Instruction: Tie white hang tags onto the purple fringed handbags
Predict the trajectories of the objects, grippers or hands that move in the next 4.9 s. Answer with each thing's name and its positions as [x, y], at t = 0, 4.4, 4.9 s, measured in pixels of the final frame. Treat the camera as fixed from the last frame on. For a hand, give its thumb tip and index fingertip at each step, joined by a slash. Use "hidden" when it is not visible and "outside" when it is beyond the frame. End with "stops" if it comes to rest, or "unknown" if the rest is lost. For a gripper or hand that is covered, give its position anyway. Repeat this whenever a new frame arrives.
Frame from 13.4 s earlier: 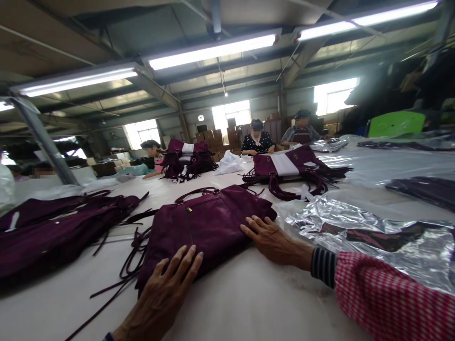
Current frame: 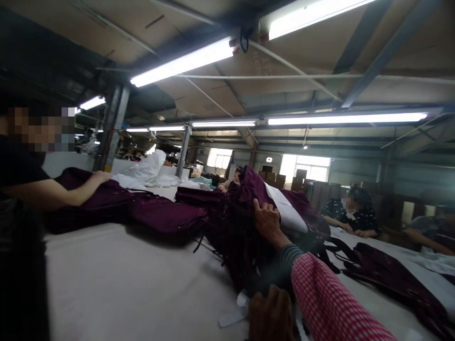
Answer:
stack of purple handbags with white paper band: [281, 213] outside outside

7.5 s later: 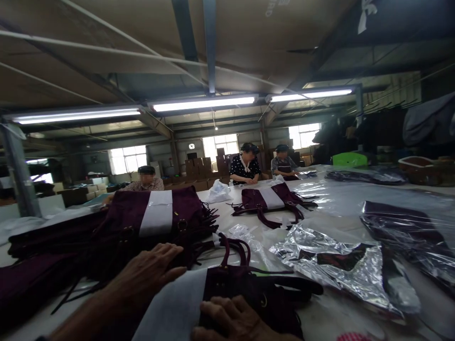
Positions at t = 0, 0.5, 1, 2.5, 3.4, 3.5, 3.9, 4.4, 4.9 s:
stack of purple handbags with white paper band: [178, 308] [193, 283] outside stops
white hang tag: hidden hidden hidden [187, 278] [158, 301] [157, 298] [168, 294] [172, 295] [165, 298]
left hand: [180, 272]/[184, 259] [199, 296]/[202, 279] [199, 296]/[202, 280] [154, 257]/[149, 269] [142, 283]/[145, 282] [143, 282]/[145, 282] [142, 278]/[144, 283] [137, 283]/[138, 284] [131, 290]/[144, 273]
right hand: outside/[191, 335] [237, 225]/[238, 225] [238, 218]/[240, 220] [154, 259]/[154, 263] [149, 259]/[147, 262] [154, 257]/[152, 258] [150, 269]/[149, 276] [130, 278]/[136, 278] [121, 270]/[135, 269]

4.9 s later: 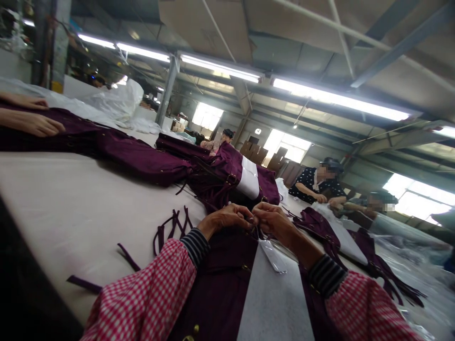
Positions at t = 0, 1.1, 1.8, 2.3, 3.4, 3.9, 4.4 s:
white hang tag: [272, 256] [269, 257] [271, 261] [275, 268] [256, 243] stops
left hand: [252, 229]/[254, 221] [244, 224]/[250, 224] [246, 228]/[253, 226] [243, 227]/[248, 226] [252, 217]/[243, 221] unknown
right hand: [253, 210]/[255, 216] [255, 229]/[257, 236] [255, 230]/[257, 236] [251, 226]/[250, 230] [278, 231]/[273, 217] [351, 242]/[349, 245] [354, 230]/[351, 231]

